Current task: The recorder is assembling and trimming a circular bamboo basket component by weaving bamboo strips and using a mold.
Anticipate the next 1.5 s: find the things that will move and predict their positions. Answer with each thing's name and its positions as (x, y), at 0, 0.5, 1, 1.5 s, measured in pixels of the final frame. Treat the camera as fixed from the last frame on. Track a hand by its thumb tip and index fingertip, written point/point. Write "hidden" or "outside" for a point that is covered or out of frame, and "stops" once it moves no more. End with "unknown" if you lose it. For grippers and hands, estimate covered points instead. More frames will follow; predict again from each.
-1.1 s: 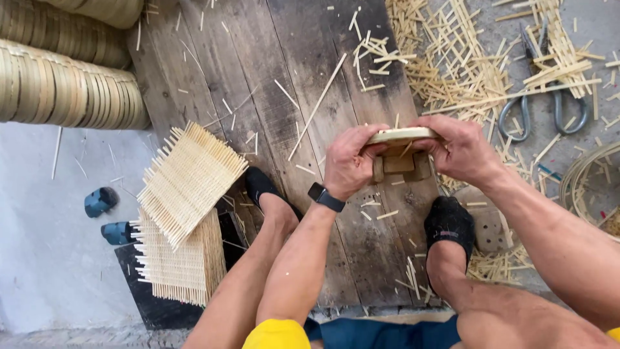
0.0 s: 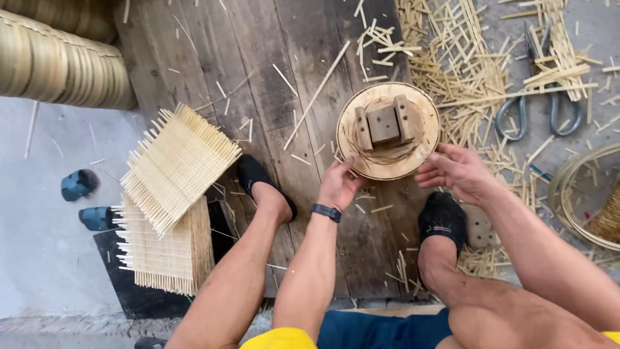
round bamboo basket fitted with wooden mold: (388, 131) (390, 134) (400, 140) (394, 148)
left hand: (354, 160)/(356, 151) (376, 173)/(372, 170) (386, 148)/(375, 128) (364, 144)/(367, 126)
right hand: (431, 155)/(423, 153) (427, 152)/(426, 153) (395, 157)/(421, 127) (393, 161)/(398, 140)

